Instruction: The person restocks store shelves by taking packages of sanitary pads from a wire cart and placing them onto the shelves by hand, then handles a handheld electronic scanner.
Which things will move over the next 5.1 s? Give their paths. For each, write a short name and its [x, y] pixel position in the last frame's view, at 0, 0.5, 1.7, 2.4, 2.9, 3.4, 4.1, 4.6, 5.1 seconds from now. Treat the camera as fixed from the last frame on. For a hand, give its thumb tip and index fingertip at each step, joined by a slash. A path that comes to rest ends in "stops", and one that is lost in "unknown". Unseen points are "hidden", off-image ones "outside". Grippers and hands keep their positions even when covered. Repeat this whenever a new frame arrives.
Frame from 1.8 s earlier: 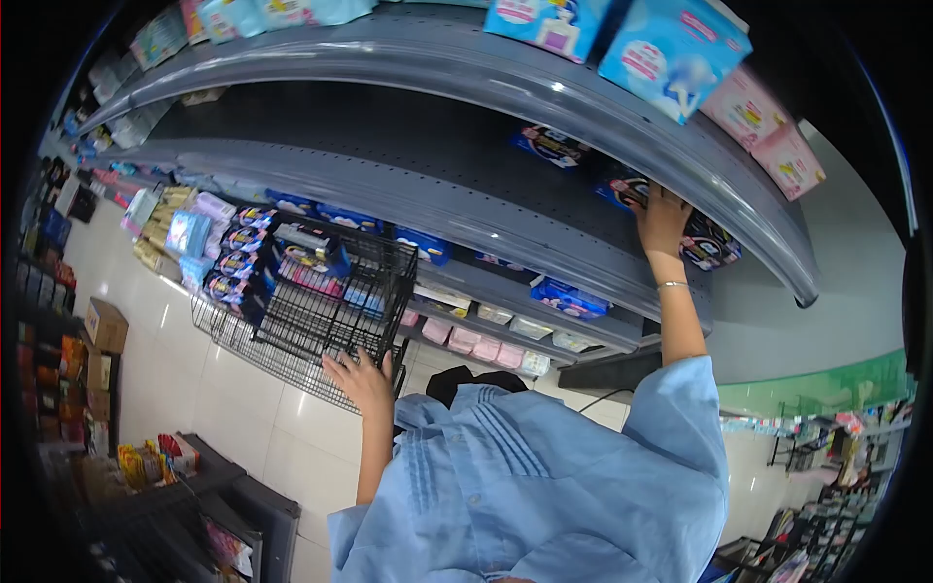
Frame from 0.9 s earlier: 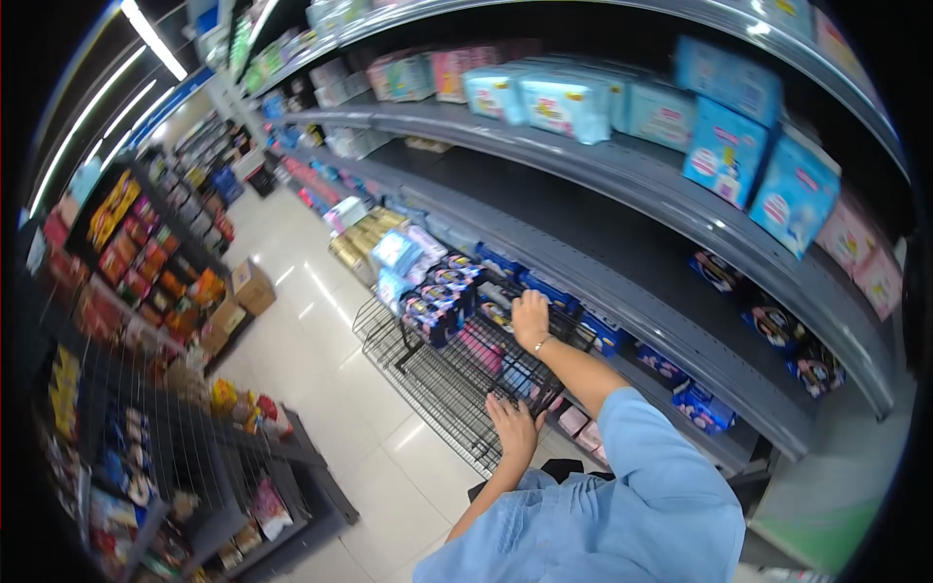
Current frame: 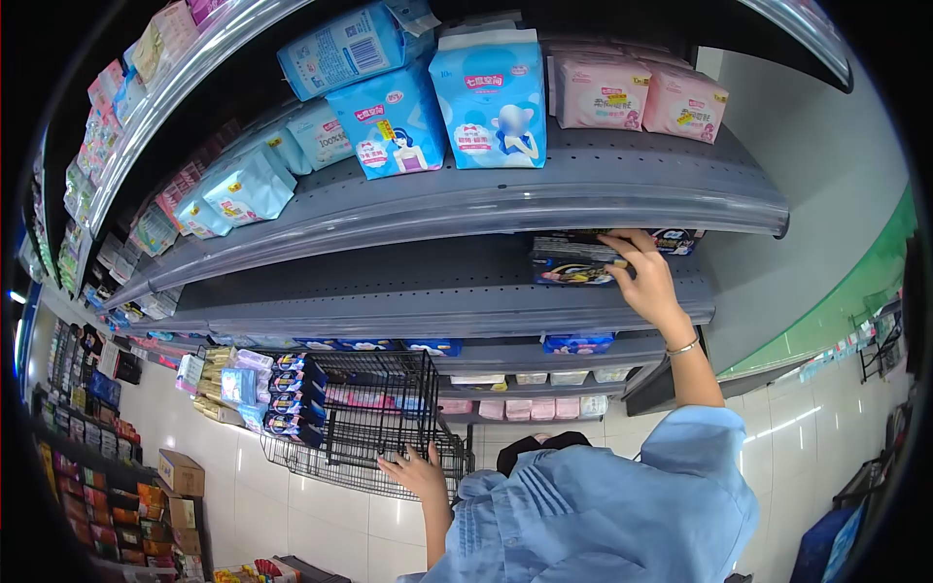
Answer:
black wire cart: [364, 423] [358, 414] [362, 431] [356, 440] [353, 441] [355, 442] [355, 440] stops
black pad package: [574, 259] [592, 251] stops
right hand: [612, 268]/[604, 237] [613, 256]/[618, 226] [556, 326]/[546, 308] stops

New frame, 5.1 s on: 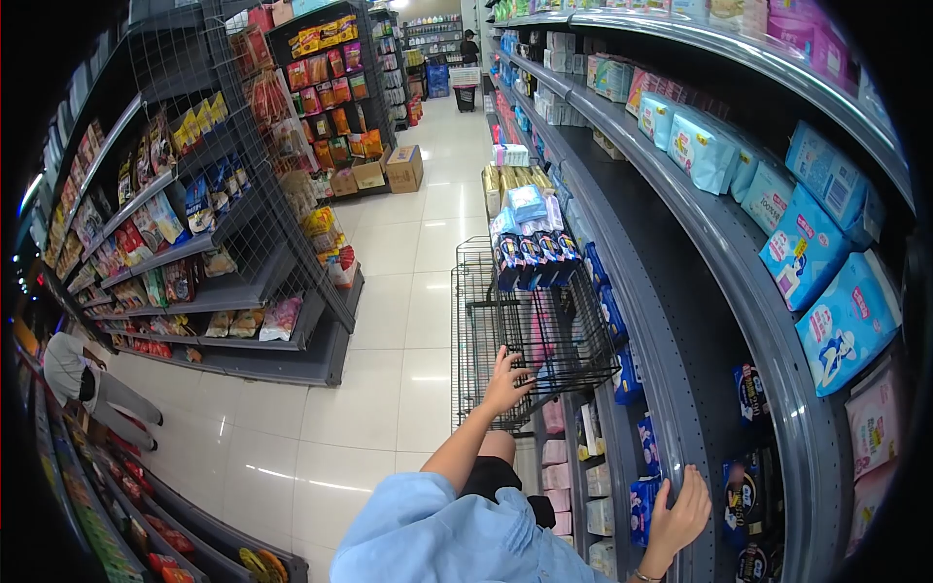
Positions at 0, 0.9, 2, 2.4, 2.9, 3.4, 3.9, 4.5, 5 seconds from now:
black wire cart: [528, 321] [528, 321] [529, 321] [528, 322] [514, 322] [501, 321] [517, 306] [496, 290] [520, 281]

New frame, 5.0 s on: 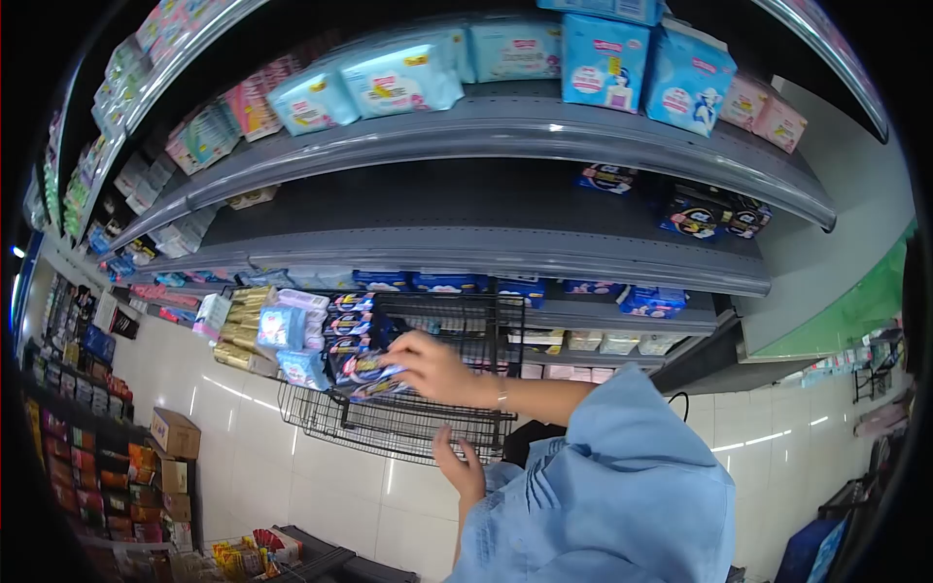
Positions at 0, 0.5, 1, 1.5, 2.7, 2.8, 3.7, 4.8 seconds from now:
black wire cart: [401, 379] [421, 360] [421, 364] [414, 387] [374, 382] [374, 382] [406, 370] [347, 378]
dark blue pad package: [370, 376] [602, 198] [599, 195] [604, 195] [604, 193] [604, 193] hidden hidden
dark blue pad package: [350, 347] [350, 347] [350, 347] [350, 347] [375, 350] [416, 321] [613, 207] [624, 195]
left hand: [462, 440]/[449, 429] [491, 371]/[479, 365] [485, 376]/[476, 375] [485, 381]/[476, 378] [393, 456]/[391, 450] [399, 445]/[397, 438] [464, 387]/[455, 378] [431, 402]/[420, 383]
right hand: [403, 377]/[385, 363] [621, 192]/[621, 180] [615, 197]/[617, 170] [626, 203]/[621, 176] [395, 357]/[381, 335] [449, 327]/[431, 300] [635, 204]/[635, 182] [363, 357]/[348, 339]

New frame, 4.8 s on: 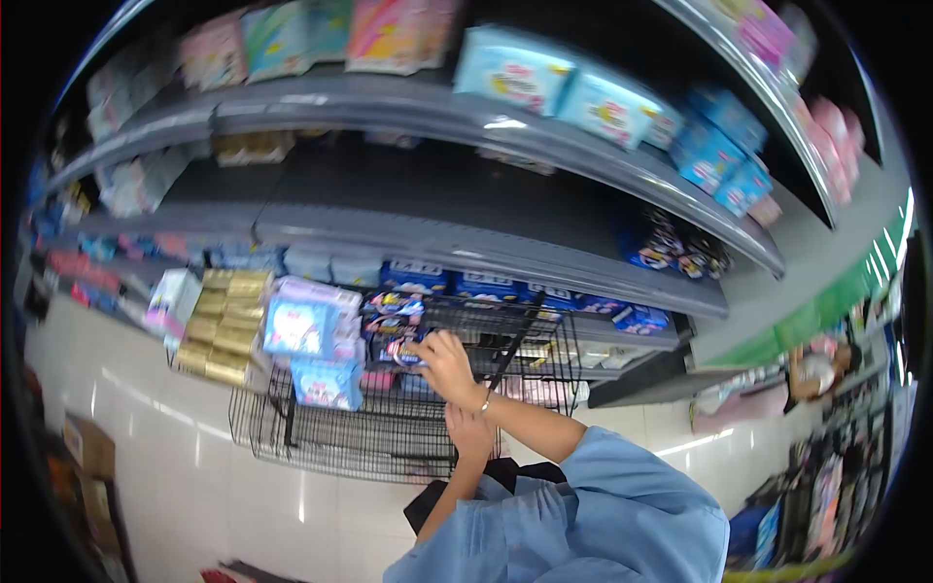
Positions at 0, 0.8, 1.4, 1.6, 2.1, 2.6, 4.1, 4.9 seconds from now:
black wire cart: [401, 394] [465, 369] [458, 387] [441, 380] [402, 373] [410, 381] [372, 388] [353, 389]
dark blue pad package: [398, 347] [664, 264] [657, 262] [657, 262] [657, 262] [657, 262] hidden hidden
dark blue pad package: [394, 306] [394, 306] [394, 306] [394, 306] [391, 313] [446, 309] [641, 247] [641, 247]
left hand: [491, 413]/[478, 394] [480, 410]/[470, 402] [476, 412]/[468, 402] [482, 411]/[474, 402] [491, 431]/[485, 416] [485, 426]/[482, 416] [480, 428]/[481, 412] [479, 431]/[483, 412]
right hand: [423, 368]/[412, 346] [689, 279]/[693, 259] [675, 284]/[689, 265] [631, 315]/[638, 304] [398, 347]/[395, 304] [460, 323]/[474, 297] [437, 320]/[424, 306] [316, 354]/[293, 297]

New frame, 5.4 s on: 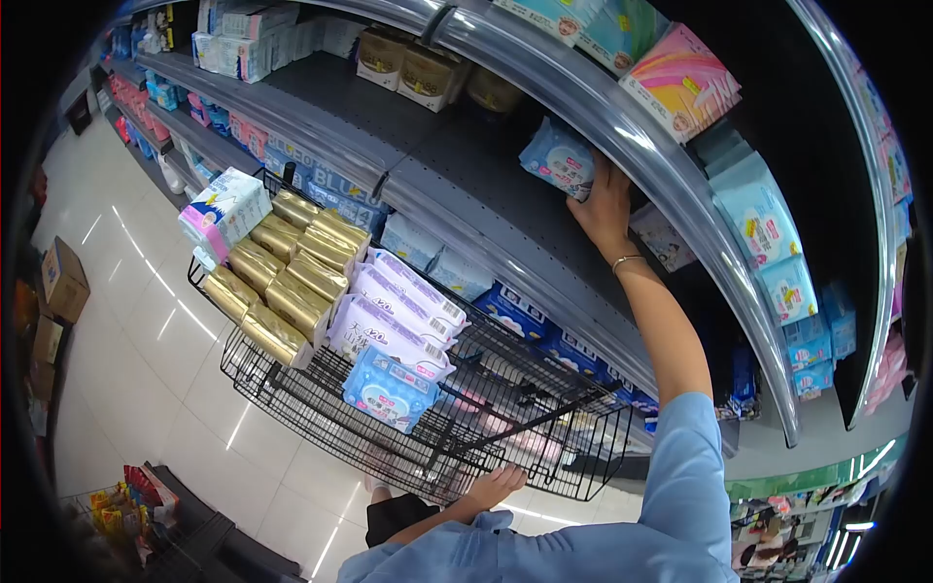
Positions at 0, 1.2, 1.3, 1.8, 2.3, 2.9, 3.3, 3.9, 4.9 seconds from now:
light blue pad package: [389, 389] [389, 389] [389, 389] [384, 387] [394, 394] [548, 182] stops
lavender pad package: [382, 338] [382, 338] [382, 338] [382, 338] [382, 338] [382, 338] [382, 338] [382, 338] [572, 380]
right hand: [572, 199]/[596, 149] [563, 182]/[585, 155] [537, 207]/[557, 176] [397, 421]/[402, 377] [414, 427]/[422, 384] [557, 200]/[581, 170] [557, 198]/[573, 165] [469, 293]/[469, 257] [619, 405]/[613, 360]

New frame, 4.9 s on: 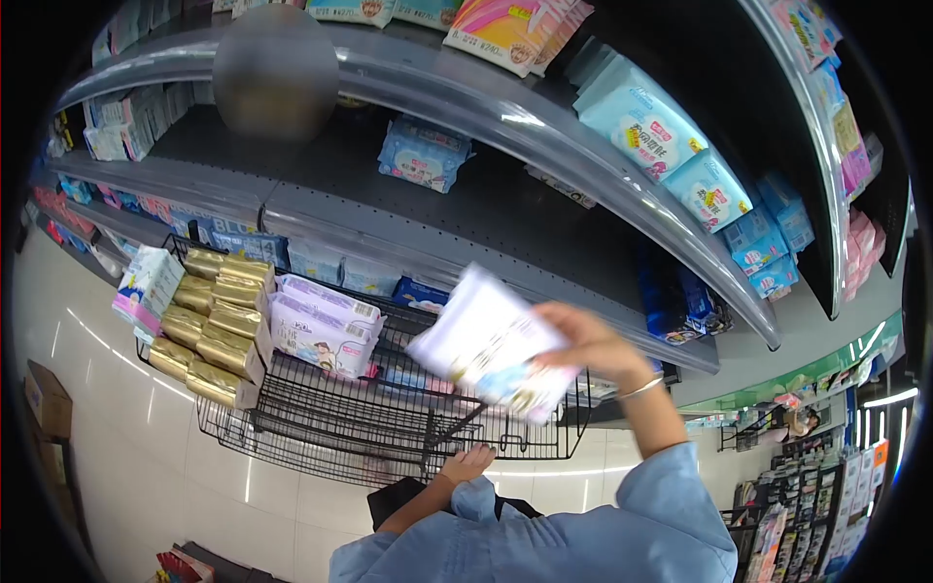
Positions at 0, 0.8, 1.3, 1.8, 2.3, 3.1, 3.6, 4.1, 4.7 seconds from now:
lavender pad package: [496, 347] [570, 195] [568, 189] [554, 191] [554, 191] hidden hidden hidden hidden
lavender pad package: [319, 335] [319, 335] [319, 335] [319, 335] [304, 337] [573, 227] [570, 200] [563, 197] [563, 197]
lavender pad package: [331, 299] [331, 299] [331, 299] [331, 299] [331, 299] [331, 299] [331, 299] [331, 299] [312, 311]
right hand: [537, 363]/[522, 318] [600, 195]/[614, 173] [593, 190]/[606, 171] [497, 349]/[489, 346] [326, 362]/[324, 323] [607, 240]/[614, 220] [604, 206]/[615, 187] [562, 236]/[568, 222] [344, 334]/[343, 304]

